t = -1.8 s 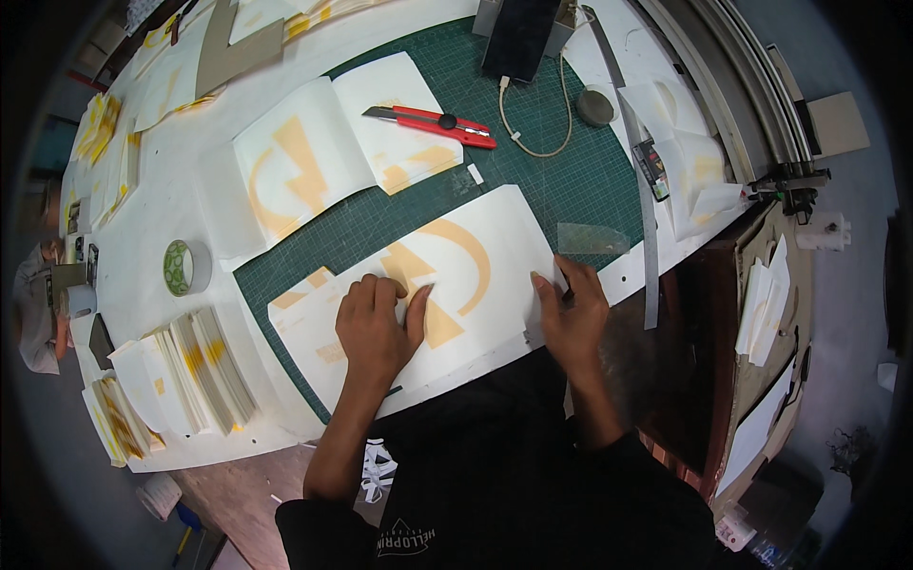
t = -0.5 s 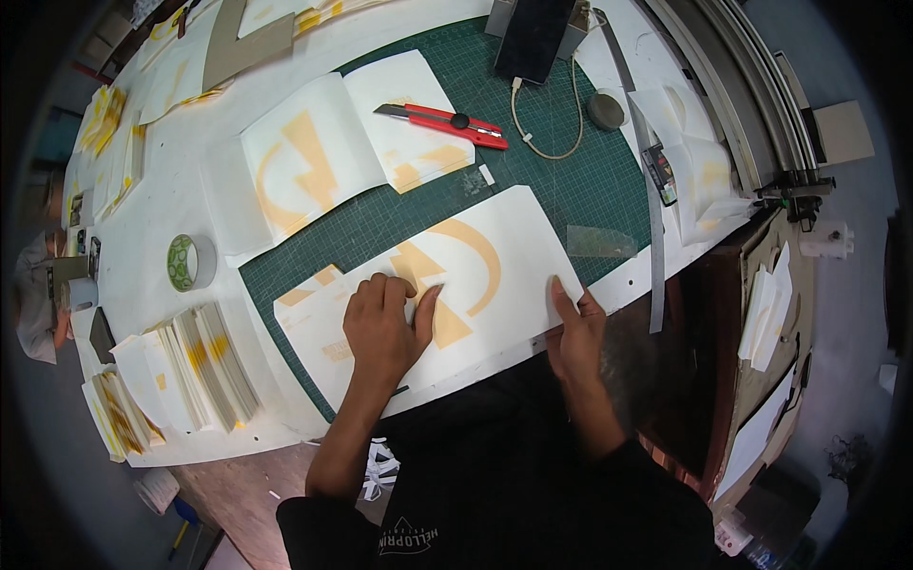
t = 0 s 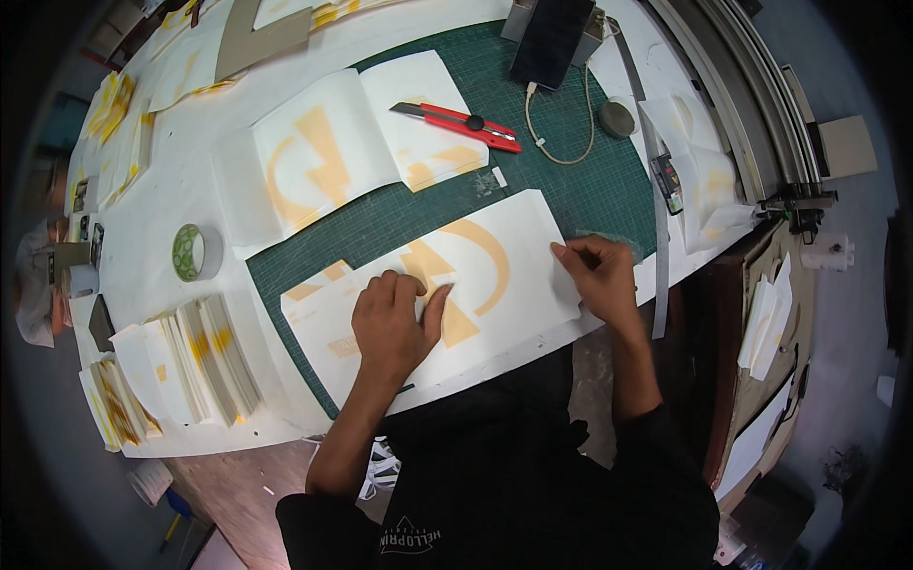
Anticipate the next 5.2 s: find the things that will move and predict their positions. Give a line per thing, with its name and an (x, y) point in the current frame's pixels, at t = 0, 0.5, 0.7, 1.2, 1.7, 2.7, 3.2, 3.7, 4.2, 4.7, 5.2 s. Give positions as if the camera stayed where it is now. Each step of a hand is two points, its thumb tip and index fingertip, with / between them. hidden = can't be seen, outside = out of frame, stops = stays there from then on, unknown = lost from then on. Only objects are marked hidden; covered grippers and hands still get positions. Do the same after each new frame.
left hand: (441, 289)/(419, 293) (441, 290)/(421, 294) (440, 290)/(421, 294) (435, 288)/(422, 296) (433, 288)/(421, 296) (425, 289)/(412, 294) (454, 302)/(439, 263) (441, 298)/(440, 257) (443, 310)/(451, 265) (441, 312)/(450, 266) (426, 312)/(445, 268)
right hand: (558, 249)/(561, 252) (521, 271)/(529, 265) (471, 303)/(477, 296) (470, 300)/(474, 293) (556, 245)/(560, 249) (442, 315)/(447, 322) (502, 277)/(502, 283) (461, 311)/(463, 313) (464, 320)/(462, 313) (463, 322)/(461, 311) (462, 299)/(461, 261)

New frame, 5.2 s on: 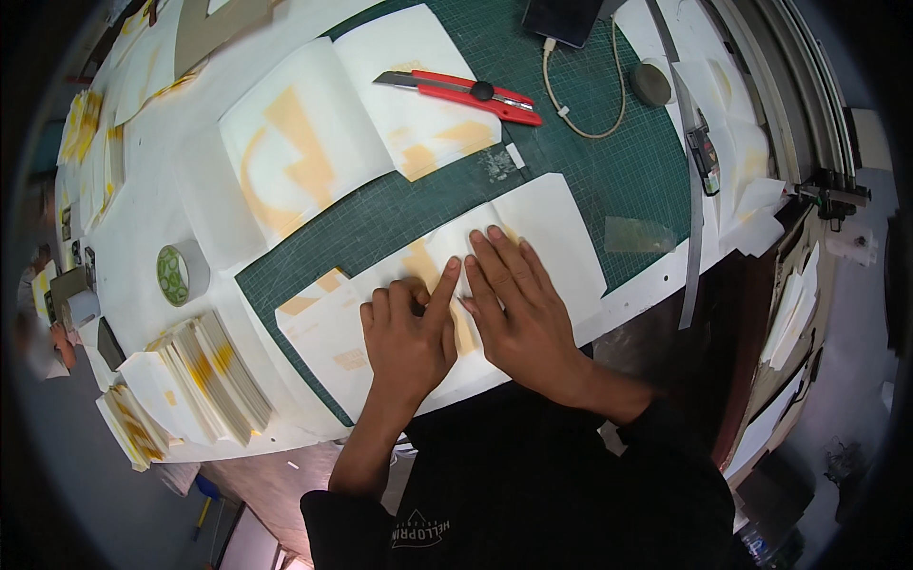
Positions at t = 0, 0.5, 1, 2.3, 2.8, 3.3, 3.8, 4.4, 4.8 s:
left hand: (436, 311)/(455, 264) (433, 311)/(450, 264) (438, 311)/(456, 263) (434, 309)/(457, 258) (493, 322)/(457, 257) (491, 320)/(452, 255) (484, 307)/(427, 240) (481, 310)/(440, 247) (483, 310)/(443, 247)
right hand: (475, 302)/(473, 260) (467, 306)/(472, 263) (473, 304)/(475, 262) (516, 304)/(493, 251) (522, 303)/(490, 248) (529, 342)/(489, 248) (579, 272)/(583, 246) (577, 271)/(582, 251) (574, 270)/(595, 236)

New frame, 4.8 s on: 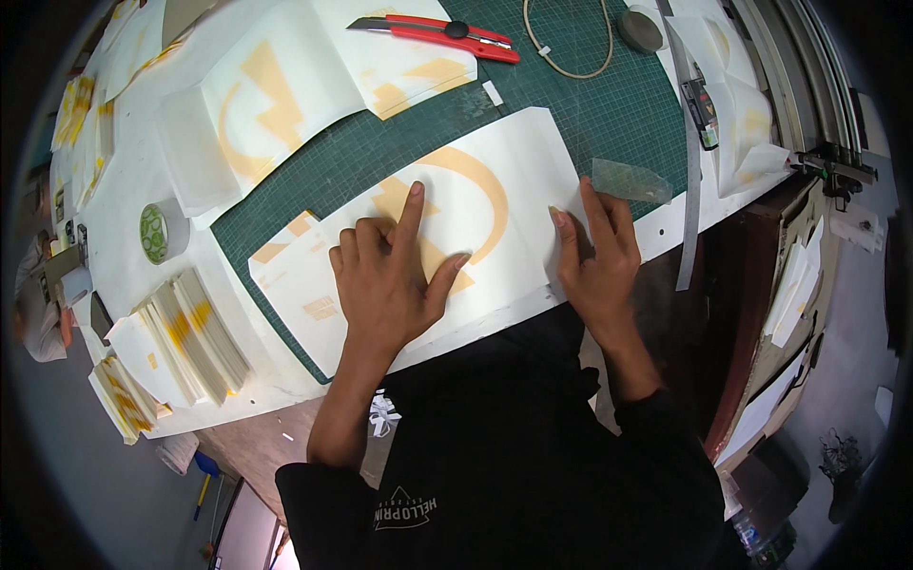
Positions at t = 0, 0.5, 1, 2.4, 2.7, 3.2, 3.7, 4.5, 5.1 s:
stack of white sheets with yellow lightning logo: (428, 235) (426, 241) (424, 240) (422, 237) (422, 238) (422, 239) (412, 242) stops
left hand: (462, 256)/(417, 186) (461, 255)/(416, 186) (462, 255)/(410, 184) (458, 252)/(408, 185) (453, 253)/(406, 187) (455, 253)/(407, 187) (449, 255)/(403, 188) (443, 257)/(398, 192) (443, 259)/(395, 195)
right hand: (561, 215)/(583, 179) (562, 218)/(584, 194) (568, 221)/(590, 195) (571, 218)/(577, 221) (569, 216)/(579, 219) (567, 218)/(564, 218) (554, 243)/(564, 232) (556, 230)/(569, 233) (563, 224)/(577, 217)

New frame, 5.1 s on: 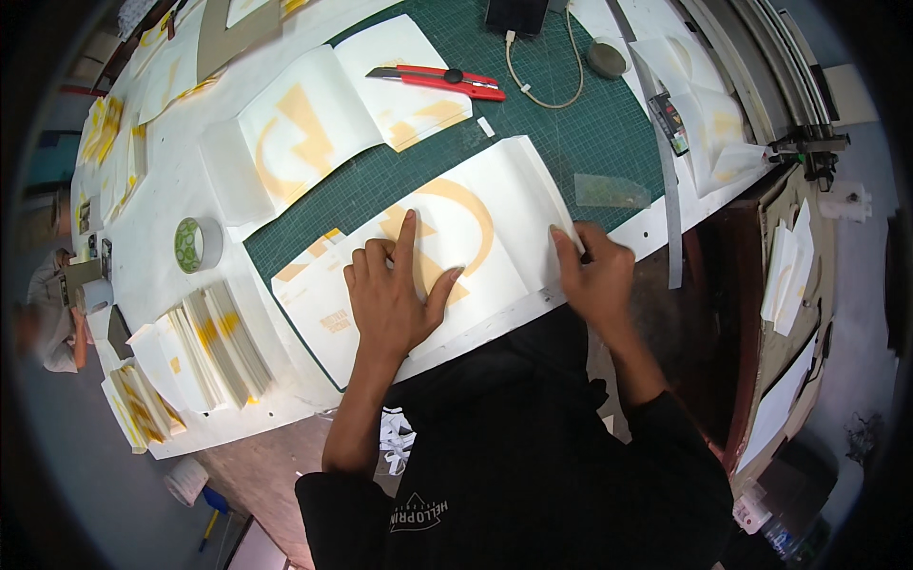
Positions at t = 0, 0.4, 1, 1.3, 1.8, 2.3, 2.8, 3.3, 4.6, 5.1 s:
stack of white sheets with yellow lightning logo: (424, 258) (428, 257) (428, 256) (410, 264) (402, 270) (425, 258) (426, 255) (437, 257) (427, 265) (426, 263)
left hand: (451, 273)/(408, 216) (452, 272)/(407, 214) (450, 274)/(408, 216) (449, 271)/(405, 213) (421, 273)/(425, 222) (422, 271)/(415, 219) (429, 266)/(417, 218) (425, 224)/(406, 187) (452, 176)/(437, 159) (453, 178)/(437, 162)
right hand: (555, 235)/(567, 229) (559, 228)/(568, 208) (542, 264)/(547, 237) (500, 298)/(483, 256) (483, 317)/(468, 268) (554, 240)/(573, 216) (494, 178)/(488, 139) (506, 222)/(497, 177) (517, 303)/(521, 283) (497, 323)/(499, 294)

